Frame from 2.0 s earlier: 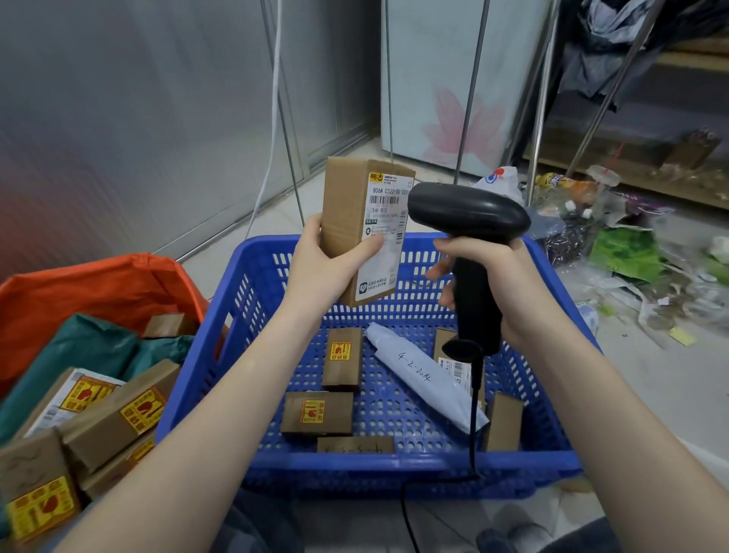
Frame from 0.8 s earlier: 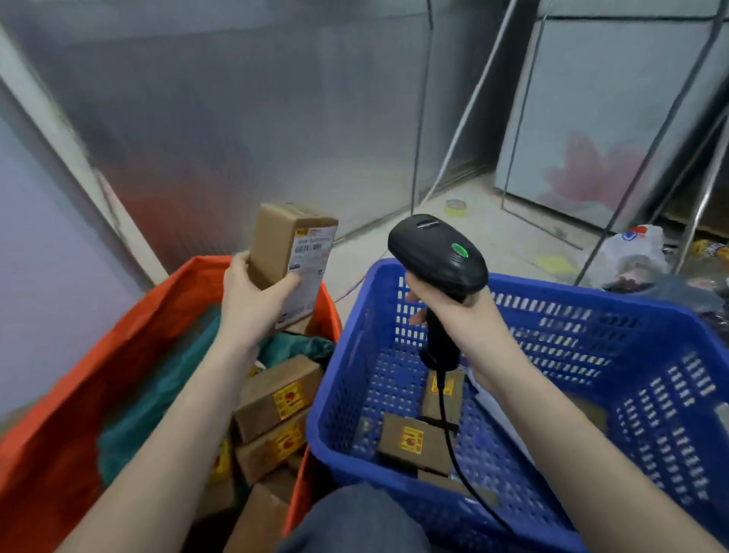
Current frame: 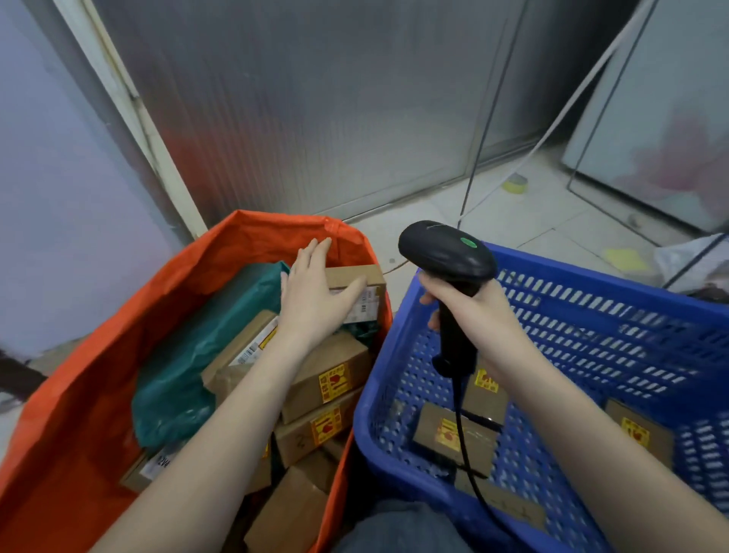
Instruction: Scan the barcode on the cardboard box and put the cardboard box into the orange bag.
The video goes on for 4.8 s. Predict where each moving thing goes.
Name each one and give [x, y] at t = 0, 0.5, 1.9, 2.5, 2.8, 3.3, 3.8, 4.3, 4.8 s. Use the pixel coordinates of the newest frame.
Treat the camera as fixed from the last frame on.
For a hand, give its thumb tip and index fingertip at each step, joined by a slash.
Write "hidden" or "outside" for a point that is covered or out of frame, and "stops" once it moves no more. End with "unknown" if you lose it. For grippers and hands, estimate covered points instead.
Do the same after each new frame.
black handheld barcode scanner: [451, 274] outside outside outside outside outside outside outside outside
long cardboard box with fragile sticker on label: outside outside outside outside outside outside [706, 244] [687, 218] [652, 208]
left hand: [364, 272]/[328, 233] [668, 294]/[636, 242] outside/[725, 419] [712, 285]/[725, 267] outside/[666, 275] outside/[712, 294] [715, 310]/[651, 275] [725, 296]/[651, 258] [706, 283]/[634, 250]
right hand: [419, 272]/[420, 283] outside outside outside outside outside outside outside outside

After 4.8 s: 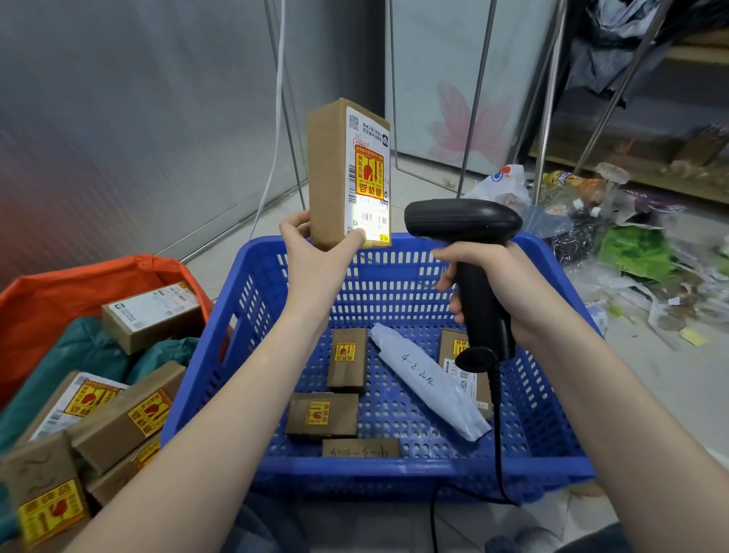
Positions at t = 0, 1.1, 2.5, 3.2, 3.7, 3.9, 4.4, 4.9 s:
black handheld barcode scanner: [467, 242] [473, 235] [243, 248] [446, 290] [421, 332] [423, 331] [444, 266] [479, 209]
long cardboard box with fragile sticker on label: [350, 174] [333, 171] [67, 411] stops
cardboard box with fragile stickers on both faces: [347, 358] [347, 358] [347, 358] [347, 358] [350, 356] [350, 357] [353, 278] [391, 218]
left hand: [355, 222]/[309, 212] [339, 218]/[296, 210] [121, 276]/[96, 239] [368, 316]/[342, 293] [372, 361]/[335, 332] [368, 367]/[335, 332] [373, 281]/[331, 254] [337, 237]/[371, 224]
right hand: [430, 251]/[438, 270] [435, 242]/[442, 263] [220, 261]/[234, 280] [431, 297]/[438, 313] [409, 337]/[414, 349] [411, 335]/[415, 349] [425, 269]/[431, 285] [444, 205]/[445, 202]

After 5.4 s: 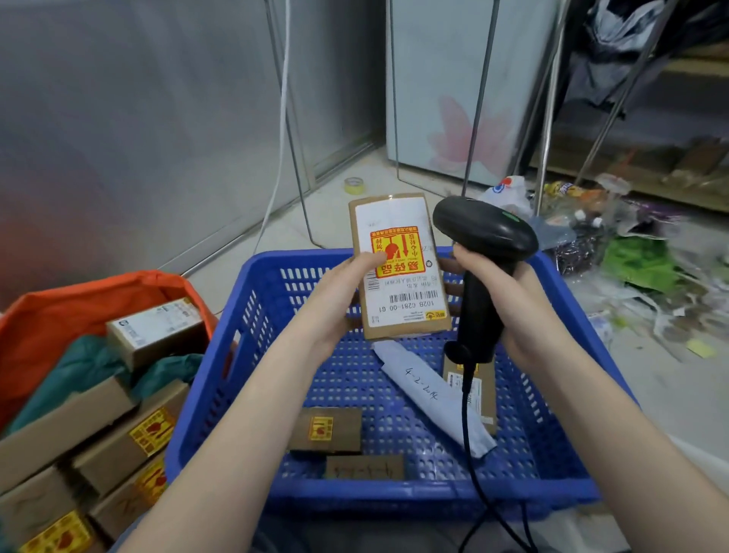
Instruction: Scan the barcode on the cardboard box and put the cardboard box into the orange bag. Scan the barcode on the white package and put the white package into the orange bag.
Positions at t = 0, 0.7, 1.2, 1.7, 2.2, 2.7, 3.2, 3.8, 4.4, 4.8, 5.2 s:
black handheld barcode scanner: [484, 249] [456, 267] [454, 272] [456, 273] [452, 260] [261, 259] [57, 326] [145, 313] [441, 271] [511, 320] [483, 347]
cardboard box with fragile stickers on both faces: [399, 266] [341, 236] [336, 237] [331, 238] [332, 233] [188, 234] outside [53, 385] stops
left hand: [384, 256]/[393, 263] [334, 232]/[306, 230] [332, 232]/[299, 228] [328, 233]/[298, 227] [323, 230]/[296, 228] [113, 231]/[99, 238] outside [40, 365]/[8, 324] [336, 275]/[317, 236] [424, 343]/[404, 322] [418, 378]/[412, 374]
right hand: [448, 244]/[449, 238] [426, 280]/[439, 299] [426, 289]/[442, 307] [428, 290]/[444, 310] [416, 269]/[417, 274] [216, 273]/[224, 239] [22, 346]/[26, 329] [125, 337]/[130, 340] [417, 288]/[423, 296] [490, 330]/[493, 337] [468, 354]/[472, 357]

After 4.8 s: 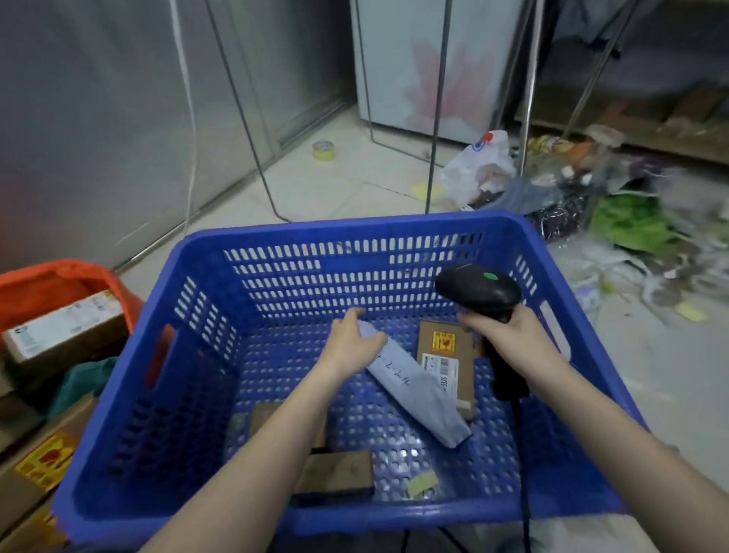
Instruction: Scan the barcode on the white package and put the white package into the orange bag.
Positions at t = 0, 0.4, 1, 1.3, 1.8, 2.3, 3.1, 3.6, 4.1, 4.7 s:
black handheld barcode scanner: [482, 302] [456, 328] [443, 317] [437, 255] [413, 219] [423, 203] [382, 233] [373, 240] [380, 244] [381, 247]
long white plastic package: [412, 383] [412, 383] [410, 370] [397, 341] [312, 288] [344, 294] [248, 223] [260, 213] [254, 211] [249, 218]
left hand: [383, 332]/[363, 307] [387, 365]/[381, 360] [394, 354]/[387, 353] [372, 301]/[371, 304] [294, 261]/[324, 212] [339, 245]/[316, 228] [270, 261]/[262, 218] [277, 257]/[261, 218] [271, 257]/[251, 218] [262, 263]/[251, 224]
right hand: [457, 315]/[461, 324] [439, 338]/[443, 340] [426, 326]/[428, 333] [410, 268]/[412, 272] [348, 230]/[372, 206] [356, 254]/[365, 227] [331, 243]/[342, 266] [322, 260]/[337, 283] [328, 265]/[343, 293] [331, 267]/[348, 295]

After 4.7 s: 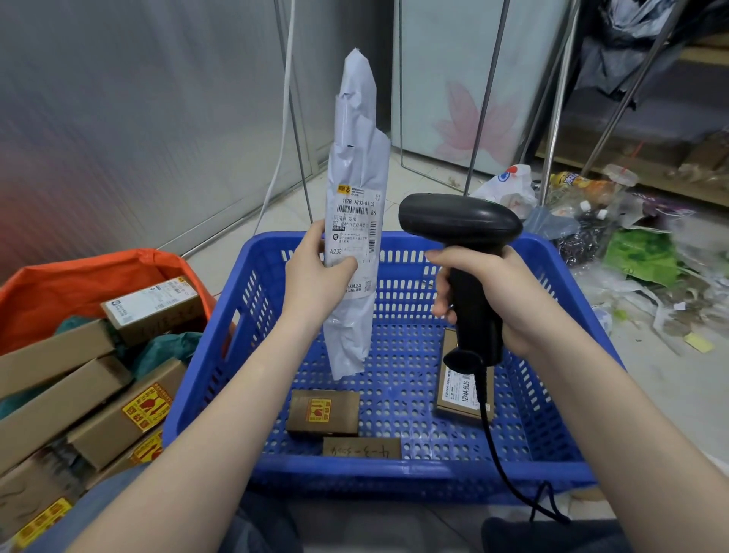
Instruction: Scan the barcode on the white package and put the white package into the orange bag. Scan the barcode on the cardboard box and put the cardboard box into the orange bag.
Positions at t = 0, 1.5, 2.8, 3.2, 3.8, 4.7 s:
black handheld barcode scanner: [462, 242] outside [508, 316] [484, 353] [499, 318] [497, 243]
long white plastic package: [354, 219] outside hidden hidden hidden hidden
flat cardboard box labelled 12V4A-5525: [465, 377] [465, 377] [465, 377] [466, 370] [458, 329] [387, 235]
left hand: [351, 255]/[348, 225] outside [439, 352]/[422, 343] [452, 370]/[432, 368] [446, 336]/[430, 322] [357, 256]/[350, 248]
right hand: [423, 255]/[437, 274] outside [494, 329]/[492, 329] [472, 363]/[471, 360] [479, 327]/[480, 323] [452, 259]/[456, 241]

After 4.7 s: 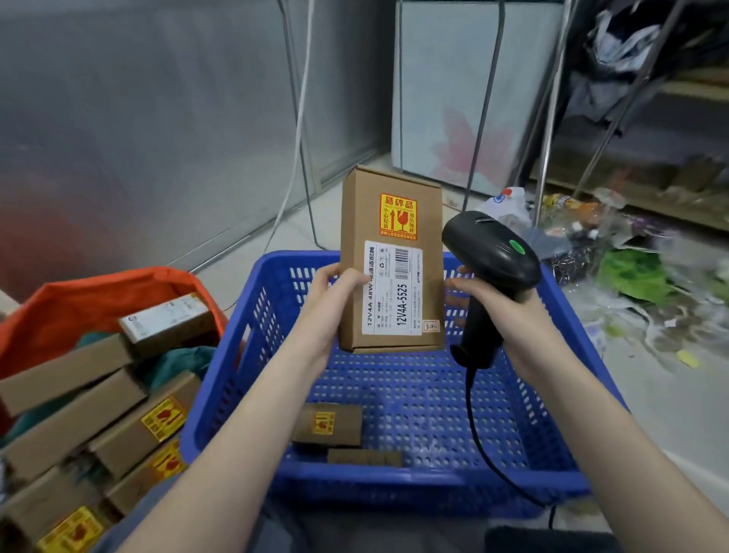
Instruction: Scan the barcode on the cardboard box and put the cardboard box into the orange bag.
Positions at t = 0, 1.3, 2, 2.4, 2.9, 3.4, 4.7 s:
black handheld barcode scanner: [490, 267] [483, 271] [461, 287] [462, 291] [468, 285] [274, 289] [335, 312]
flat cardboard box labelled 12V4A-5525: [392, 260] [397, 257] [385, 284] [379, 284] [366, 254] [165, 264] [123, 420]
left hand: [365, 278]/[357, 270] [378, 269]/[365, 246] [371, 275]/[364, 267] [363, 271]/[358, 270] [345, 251]/[325, 247] [105, 273]/[85, 270] [275, 334]/[272, 309]
right hand: [450, 281]/[453, 265] [446, 284]/[449, 267] [444, 300]/[457, 312] [452, 309]/[460, 314] [436, 289]/[440, 277] [242, 298]/[247, 280] [313, 323]/[317, 311]

